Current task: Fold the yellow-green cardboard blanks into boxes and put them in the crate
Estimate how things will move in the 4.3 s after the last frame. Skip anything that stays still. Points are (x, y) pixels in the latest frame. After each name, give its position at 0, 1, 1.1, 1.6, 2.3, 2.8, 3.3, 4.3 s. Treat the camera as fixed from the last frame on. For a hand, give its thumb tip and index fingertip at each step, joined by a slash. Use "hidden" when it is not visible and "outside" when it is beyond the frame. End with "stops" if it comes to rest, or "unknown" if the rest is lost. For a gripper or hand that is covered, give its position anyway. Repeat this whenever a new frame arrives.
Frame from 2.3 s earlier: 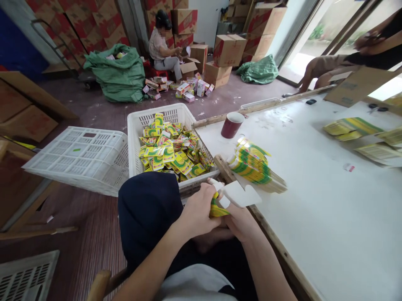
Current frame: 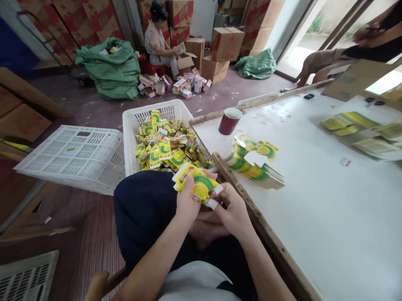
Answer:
yellow-green cardboard box: (198, 183) (210, 183) (209, 187) (215, 190) (219, 199) (210, 193) (216, 197) (196, 155)
left hand: (192, 174)/(205, 175) (207, 190)/(187, 158) (218, 212)/(201, 170) (218, 204)/(210, 181) (218, 212)/(217, 186) (208, 202)/(207, 184) (215, 209)/(212, 189) (208, 170)/(183, 150)
right hand: (208, 200)/(213, 197) (233, 192)/(215, 187) (231, 190)/(215, 189) (231, 190)/(236, 170) (216, 196)/(211, 177) (216, 196)/(209, 180) (218, 203)/(213, 196) (252, 165)/(260, 149)

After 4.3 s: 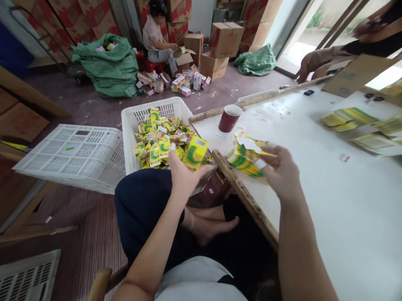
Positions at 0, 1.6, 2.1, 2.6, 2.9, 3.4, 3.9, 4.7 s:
yellow-green cardboard box: hidden (195, 184) (194, 180) (197, 180) (188, 182) (194, 184) (192, 187) (209, 179)
right hand: (251, 162)/(258, 146) (205, 197)/(203, 192) (204, 200)/(207, 190) (204, 199)/(211, 192) (199, 204)/(205, 194) (201, 205)/(207, 191) (196, 208)/(202, 187) (233, 190)/(223, 188)

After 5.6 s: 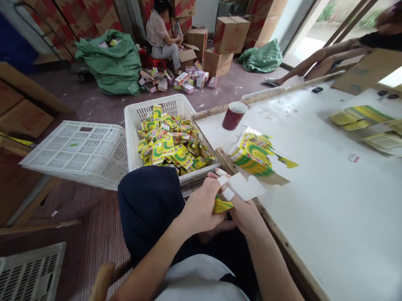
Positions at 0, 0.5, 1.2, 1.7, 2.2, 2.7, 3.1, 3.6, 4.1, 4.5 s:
yellow-green cardboard box: (224, 200) (220, 192) (217, 192) (218, 192) (215, 190) (215, 188) (216, 194) (196, 163) (186, 160) (186, 160)
yellow-green cardboard box: hidden hidden hidden hidden hidden hidden hidden (259, 146) (262, 150) (197, 178)
left hand: (221, 211)/(226, 185) (225, 208)/(217, 178) (227, 208)/(212, 177) (225, 204)/(214, 178) (219, 205)/(213, 176) (217, 203)/(212, 180) (215, 206)/(213, 185) (205, 178)/(187, 157) (211, 186)/(206, 176) (190, 165)/(201, 166)
right hand: (221, 185)/(215, 171) (214, 198)/(214, 171) (219, 196)/(209, 187) (219, 195)/(211, 187) (218, 200)/(206, 193) (218, 202)/(215, 191) (220, 204)/(216, 198) (236, 179)/(251, 158) (264, 165)/(273, 154) (203, 204)/(207, 189)

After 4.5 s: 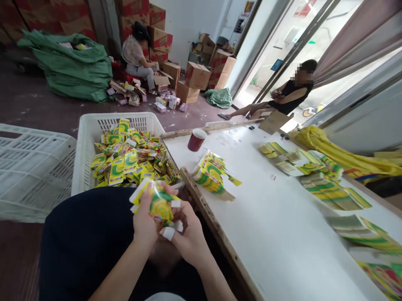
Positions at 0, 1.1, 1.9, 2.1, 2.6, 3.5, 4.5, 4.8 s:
yellow-green cardboard box: (156, 201) (169, 209) (176, 217) (173, 218) (172, 208) (181, 208) (156, 186) (156, 186)
yellow-green cardboard box: hidden hidden hidden hidden hidden (218, 167) (217, 169) (156, 200)
left hand: (149, 188)/(163, 188) (175, 221)/(168, 196) (176, 223)/(171, 201) (174, 223)/(168, 201) (171, 217)/(168, 200) (179, 221)/(176, 199) (178, 210)/(174, 197) (147, 191)/(163, 190)
right hand: (162, 230)/(167, 212) (178, 217)/(172, 213) (186, 207)/(174, 203) (181, 204)/(173, 201) (178, 214)/(176, 192) (185, 216)/(184, 202) (217, 181)/(227, 175) (159, 224)/(169, 208)

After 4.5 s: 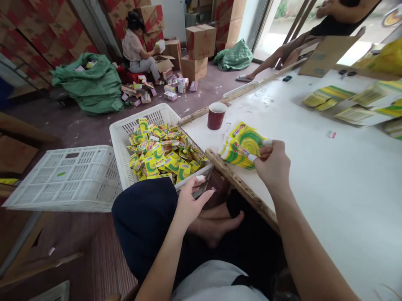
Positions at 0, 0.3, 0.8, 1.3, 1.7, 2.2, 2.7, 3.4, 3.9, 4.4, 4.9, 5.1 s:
yellow-green cardboard box: (247, 141) (188, 185) (203, 186) (207, 190) (216, 196) (211, 195) (213, 195) (213, 197) (214, 197) (214, 193) (215, 199) (218, 200)
left hand: (212, 191)/(205, 179) (177, 178)/(192, 175) (192, 182)/(193, 180) (214, 199)/(203, 181) (219, 204)/(215, 189) (208, 201)/(206, 184) (212, 207)/(212, 183) (213, 212)/(212, 188) (211, 209)/(211, 191) (212, 206)/(210, 187) (213, 212)/(213, 194) (214, 212)/(214, 193)
right hand: (250, 155)/(261, 145) (196, 205)/(202, 190) (217, 190)/(214, 190) (217, 188)/(223, 165) (214, 186)/(206, 173) (214, 195)/(204, 177) (216, 196)/(204, 179) (212, 208)/(203, 198) (221, 206)/(216, 202) (219, 201)/(216, 196) (222, 206)/(219, 203) (225, 210)/(221, 203)

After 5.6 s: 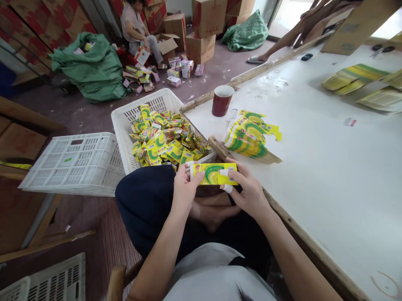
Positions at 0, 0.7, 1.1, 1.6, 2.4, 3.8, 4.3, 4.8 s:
yellow-green cardboard box: hidden hidden hidden (251, 128) (250, 131) (225, 185) (220, 180) (213, 180)
left hand: (207, 170)/(196, 164) (207, 173)/(196, 165) (207, 173)/(196, 166) (211, 176)/(200, 172) (201, 160)/(194, 158) (226, 195)/(223, 170) (220, 195)/(214, 168) (213, 192)/(209, 172)
right hand: (221, 184)/(221, 175) (222, 190)/(218, 181) (221, 192)/(219, 184) (224, 178)/(230, 157) (258, 143)/(265, 133) (223, 171)/(213, 158) (226, 177)/(218, 159) (224, 190)/(219, 185)

